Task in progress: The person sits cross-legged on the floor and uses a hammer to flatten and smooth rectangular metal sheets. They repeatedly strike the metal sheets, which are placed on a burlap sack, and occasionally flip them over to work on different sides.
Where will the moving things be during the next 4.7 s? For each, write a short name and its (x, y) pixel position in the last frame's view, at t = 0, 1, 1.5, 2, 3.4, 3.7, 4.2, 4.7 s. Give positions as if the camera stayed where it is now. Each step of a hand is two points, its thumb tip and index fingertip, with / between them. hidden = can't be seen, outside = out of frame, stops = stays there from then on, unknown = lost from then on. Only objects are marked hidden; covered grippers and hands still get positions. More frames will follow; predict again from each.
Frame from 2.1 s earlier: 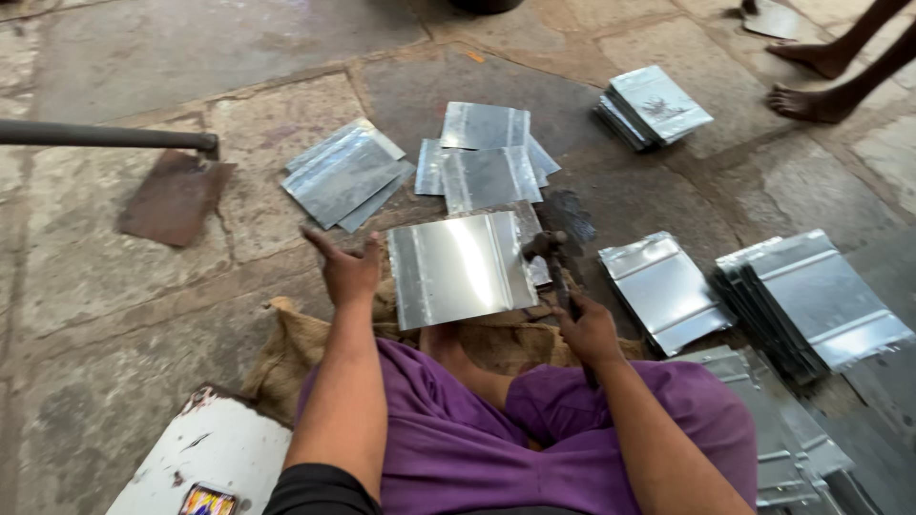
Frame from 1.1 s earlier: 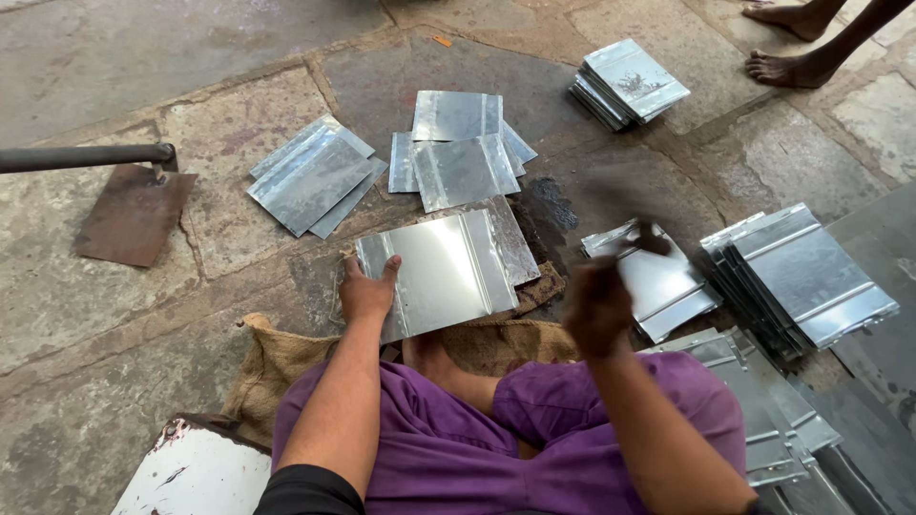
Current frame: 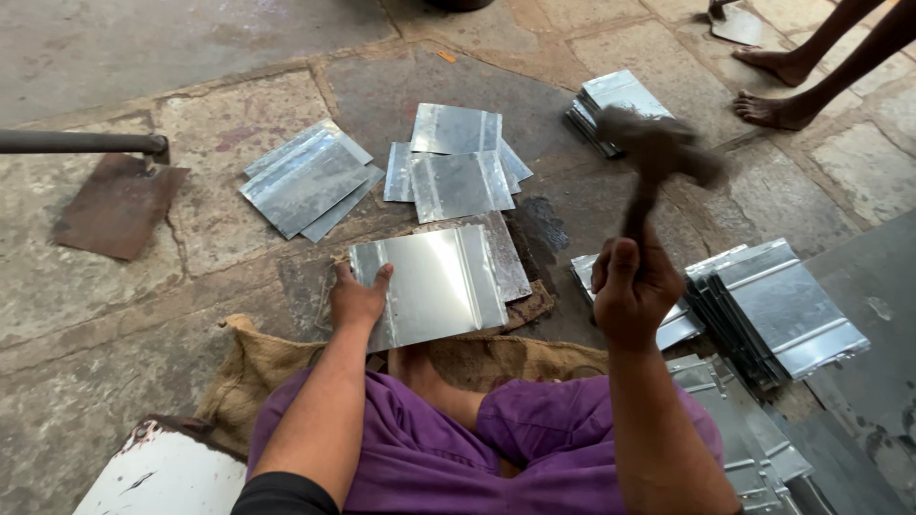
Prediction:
hammer with dark handle: (644, 193) (528, 266) (582, 269) (682, 262) (536, 291) (588, 275) (535, 298) (570, 299)
shiny ribbed rectangular metal sheet: (428, 286) (424, 286) (426, 284) (426, 283) (423, 273) (426, 274) (417, 271) (421, 231)
left hand: (391, 269)/(347, 269) (385, 269)/(345, 274) (384, 266)/(346, 274) (383, 264)/(338, 269) (388, 268)/(360, 263) (396, 266)/(366, 271) (374, 262)/(362, 266) (373, 252)/(377, 250)
right hand: (621, 252)/(626, 218) (533, 292)/(533, 294) (573, 299)/(567, 287) (645, 309)/(636, 278) (546, 313)/(550, 310) (581, 306)/(580, 296) (539, 317)/(540, 316) (569, 310)/(562, 333)

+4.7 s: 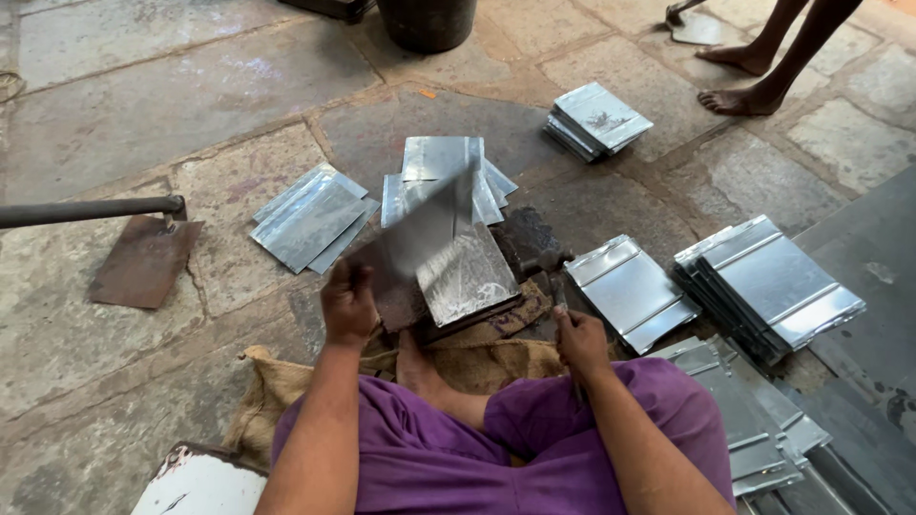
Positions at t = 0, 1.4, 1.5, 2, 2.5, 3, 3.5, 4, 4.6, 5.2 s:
hammer with dark handle: (558, 296) (568, 284) (514, 300) (516, 308) (520, 305) (505, 295) (522, 291) (547, 284) (527, 281) (499, 289)
shiny ribbed rectangular metal sheet: (408, 246) (406, 278) (408, 278) (405, 276) (405, 276) (403, 279) (404, 282) stops
left hand: (366, 270)/(370, 268) (370, 286)/(352, 283) (371, 286)/(352, 284) (368, 283)/(349, 280) (367, 282)/(348, 279) (366, 285)/(347, 282) (364, 288)/(347, 285) stops
right hand: (558, 307)/(554, 330) (553, 312)/(556, 295) (527, 321)/(530, 301) (526, 330)/(531, 313) (529, 331)/(532, 312) (513, 323)/(516, 305) (524, 314)/(529, 295) (538, 308)/(542, 287) (525, 313)/(530, 292) (503, 314)/(503, 303)

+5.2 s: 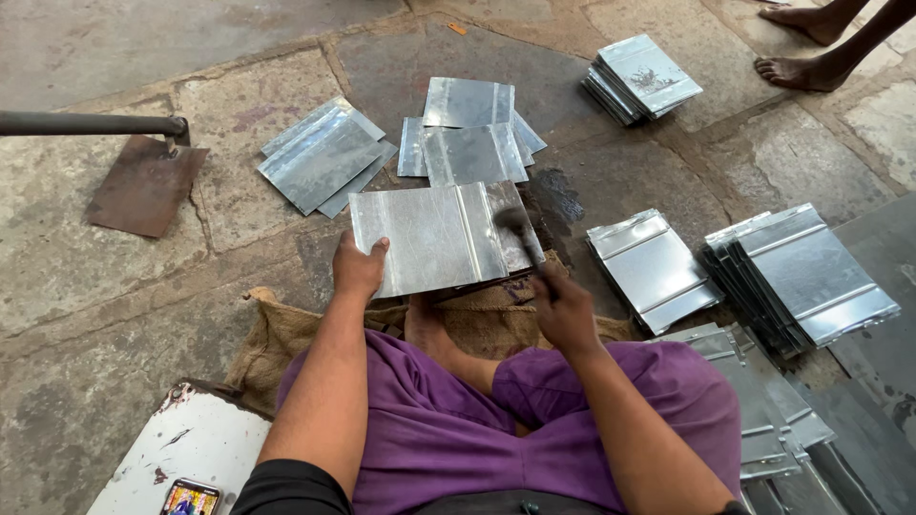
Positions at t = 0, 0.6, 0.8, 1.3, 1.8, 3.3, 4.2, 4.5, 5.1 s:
hammer with dark handle: (530, 250) (520, 257) (601, 200) (570, 205) (534, 223) (515, 244) (567, 218) (535, 210) (549, 193)
right hand: (532, 276)/(533, 265) (537, 275)/(543, 265) (588, 242)/(584, 227) (569, 248)/(569, 233) (541, 261)/(545, 245) (523, 266)/(526, 254) (557, 250)/(555, 241) (550, 239)/(548, 227) (557, 233)/(554, 227)

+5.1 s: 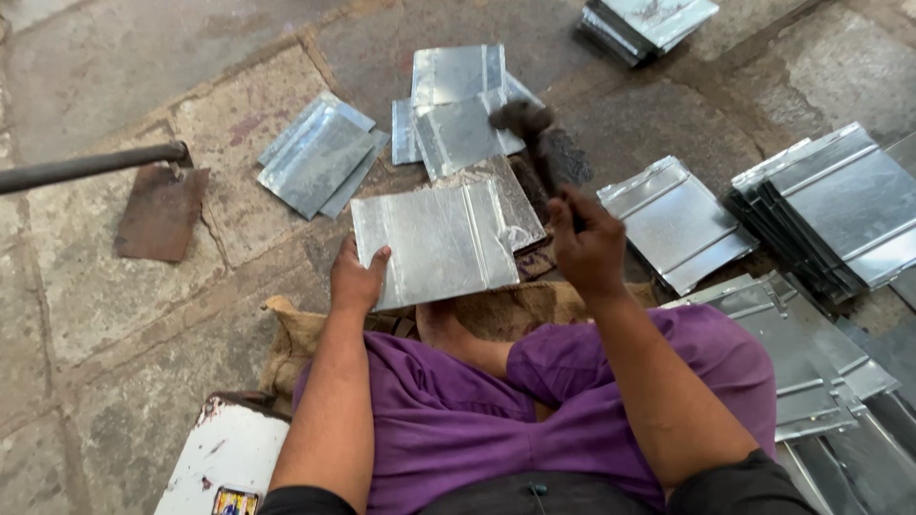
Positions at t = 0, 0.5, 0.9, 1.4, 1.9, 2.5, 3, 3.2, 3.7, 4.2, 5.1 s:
hammer with dark handle: (542, 164) (536, 162) (525, 189) (542, 180) (530, 203) (566, 221) (875, 235) (853, 319) (810, 194) (569, 184) (869, 338)
shiny ribbed rectangular metal sheet: (434, 245) (434, 246) (436, 245) (424, 230) (427, 228) (432, 220) (421, 205) (424, 206) (424, 204) (420, 201) (435, 209)
left hand: (386, 250)/(368, 240) (387, 251)/(367, 240) (388, 249)/(367, 239) (374, 238)/(356, 235) (377, 236)/(363, 235) (380, 231)/(367, 232) (374, 223)/(363, 229) (377, 224)/(366, 228) (377, 219)/(367, 225) (374, 220)/(362, 221) (384, 221)/(374, 220)
right hand: (556, 207)/(554, 200) (548, 203)/(548, 204) (532, 211)/(535, 205) (554, 219)/(555, 211) (543, 244)/(547, 240) (569, 245)/(576, 248) outside (777, 316)/(719, 275) (744, 258)/(681, 223) (582, 223)/(574, 252) (831, 351)/(753, 286)

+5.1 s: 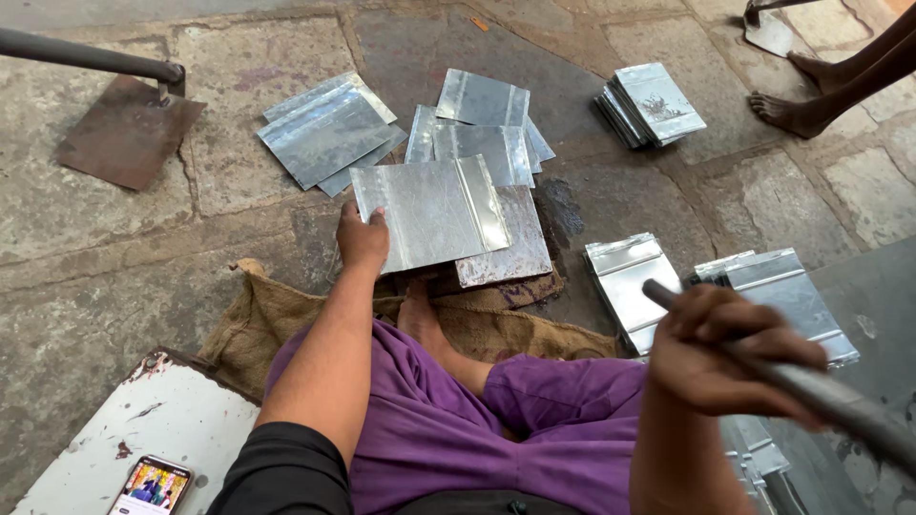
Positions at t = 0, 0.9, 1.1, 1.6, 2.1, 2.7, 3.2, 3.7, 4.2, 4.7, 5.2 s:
hammer with dark handle: (816, 393) (522, 262) (678, 220) (525, 250) (681, 331) (589, 278) (816, 378) (767, 218) (551, 229) (509, 268) (513, 256)
shiny ribbed rectangular metal sheet: (431, 213) (431, 215) (434, 218) (434, 217) (438, 220) (440, 225) (442, 219) (441, 223) stops
right hand: (783, 401)/(737, 340) (542, 295)/(536, 309) (640, 281)/(618, 294) (548, 292)/(539, 309) (626, 339)/(593, 317) (606, 334)/(587, 320) (732, 354)/(693, 318) (682, 297)/(657, 285) (567, 281)/(553, 302) (559, 297)/(545, 301) (525, 293)/(530, 305)

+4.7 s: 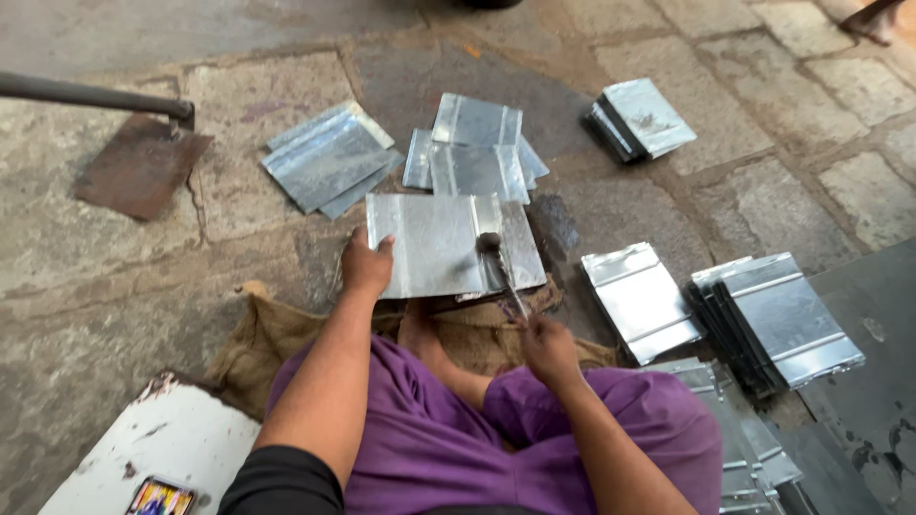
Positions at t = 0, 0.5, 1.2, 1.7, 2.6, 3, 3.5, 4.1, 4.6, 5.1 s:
hammer with dark handle: (505, 279) (511, 267) (511, 280) (512, 285) (522, 274) (500, 277) (711, 315) (597, 230) (520, 255) (561, 281)
shiny ribbed rectangular metal sheet: (438, 245) (434, 243) (442, 244) (452, 246) (456, 236) (443, 239) (440, 247) stops
left hand: (391, 233)/(372, 229) (387, 236)/(367, 230) (404, 242)/(377, 226) (365, 211)/(288, 205) (407, 236)/(384, 226) (401, 240)/(377, 222) (397, 245)/(365, 219) (393, 245)/(364, 218) (396, 249)/(354, 214) (397, 250)/(356, 215)
right hand: (555, 306)/(542, 310) (524, 303)/(529, 315) (518, 314)/(516, 324) (514, 312)/(513, 325) (525, 300)/(514, 311) (504, 304)/(501, 306) (646, 324)/(629, 331) (595, 288)/(574, 293) (544, 291)/(532, 303) (575, 307)/(557, 302)

